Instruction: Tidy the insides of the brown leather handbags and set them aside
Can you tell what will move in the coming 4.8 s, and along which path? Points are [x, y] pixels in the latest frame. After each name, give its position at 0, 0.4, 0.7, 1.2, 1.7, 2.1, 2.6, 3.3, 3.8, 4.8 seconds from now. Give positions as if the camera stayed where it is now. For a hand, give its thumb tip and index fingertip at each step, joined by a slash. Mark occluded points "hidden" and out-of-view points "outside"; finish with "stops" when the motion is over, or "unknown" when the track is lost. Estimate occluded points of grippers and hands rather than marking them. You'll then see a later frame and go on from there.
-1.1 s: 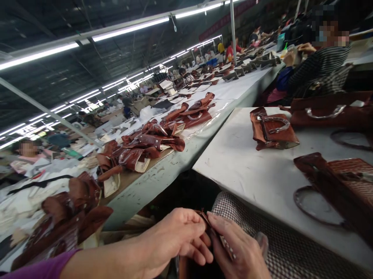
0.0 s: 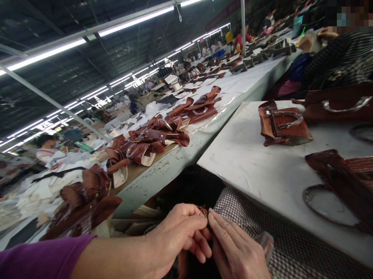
brown leather handbag: [199, 256] [200, 260] [199, 266] [203, 263] [202, 261] [203, 263] [205, 262] [207, 235] [206, 230] [210, 231]
left hand: [210, 219]/[207, 225] [213, 218]/[207, 227] [209, 222]/[207, 229] [212, 232]/[214, 232] [211, 222]/[209, 225] [212, 223]/[210, 226] [216, 226]/[212, 232] [196, 206]/[197, 207] [196, 202]/[201, 204] [197, 203]/[201, 211]
right hand: [220, 236]/[206, 219] [218, 238]/[207, 219] [219, 240]/[209, 221] [223, 237]/[213, 221] [222, 241]/[212, 223] [222, 243]/[211, 224] [227, 242]/[215, 224] [230, 226]/[220, 211] [231, 222]/[221, 209] [231, 216]/[223, 205]

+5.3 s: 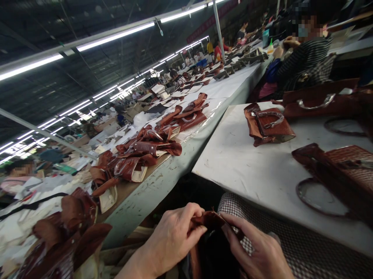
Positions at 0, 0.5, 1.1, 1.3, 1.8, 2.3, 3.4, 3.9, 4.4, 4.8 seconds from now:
brown leather handbag: [212, 251] [212, 247] [213, 244] [215, 243] [213, 244] [216, 249] [224, 257] [218, 256] [220, 252] [222, 254]
left hand: [199, 226]/[203, 221] [200, 214]/[205, 217] [200, 211]/[205, 216] [201, 210]/[204, 219] [201, 213]/[204, 218] [201, 218]/[205, 226] [207, 225]/[211, 236] [202, 220]/[205, 228] [201, 217]/[205, 228] [203, 219]/[208, 230]
right hand: [232, 230]/[222, 217] [233, 231]/[223, 218] [232, 230]/[222, 216] [233, 230]/[223, 216] [230, 232]/[223, 217] [233, 229]/[224, 218] [234, 221]/[227, 215] [229, 231]/[217, 211] [220, 214]/[211, 212] [223, 214]/[217, 213]

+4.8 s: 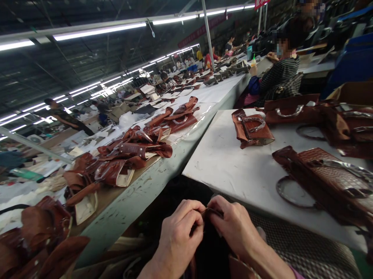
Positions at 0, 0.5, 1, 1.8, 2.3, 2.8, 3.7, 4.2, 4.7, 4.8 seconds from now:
brown leather handbag: [214, 253] [208, 248] [208, 230] [220, 253] [221, 253] [223, 257] [223, 256] [221, 253] stops
left hand: [195, 220]/[201, 230] [195, 221]/[201, 228] [194, 227]/[199, 224] [204, 220]/[207, 229] [201, 222]/[206, 233] [201, 224]/[207, 234] [202, 228]/[210, 238] [204, 227]/[207, 233] [200, 230]/[206, 234] [199, 230]/[205, 233]
right hand: [215, 214]/[209, 213] [215, 217]/[206, 221] [211, 220]/[207, 221] [218, 216]/[212, 210] [212, 216]/[213, 212] [221, 215]/[213, 212] [220, 213]/[220, 222] [217, 201]/[216, 213] [215, 218]/[213, 223] [215, 218]/[213, 222]

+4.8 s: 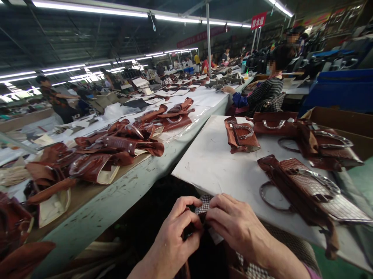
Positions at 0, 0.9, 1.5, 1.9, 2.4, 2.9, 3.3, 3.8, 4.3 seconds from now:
brown leather handbag: [213, 254] [205, 249] [199, 246] [198, 244] [202, 243] [198, 239] [204, 243] [202, 244] [198, 243]
left hand: [194, 231]/[200, 234] [196, 215]/[191, 223] [189, 215]/[191, 222] [193, 220]/[193, 218] [198, 215]/[196, 223] [199, 212]/[204, 212] [204, 207]/[203, 216] [188, 217]/[188, 223] [184, 211]/[185, 220]
right hand: [211, 219]/[208, 223] [207, 215]/[207, 219] [206, 211]/[206, 216] [203, 213]/[201, 215] [205, 211]/[204, 212] [208, 221]/[198, 212] [218, 234]/[208, 217] [216, 233]/[208, 218] [212, 228]/[205, 221]

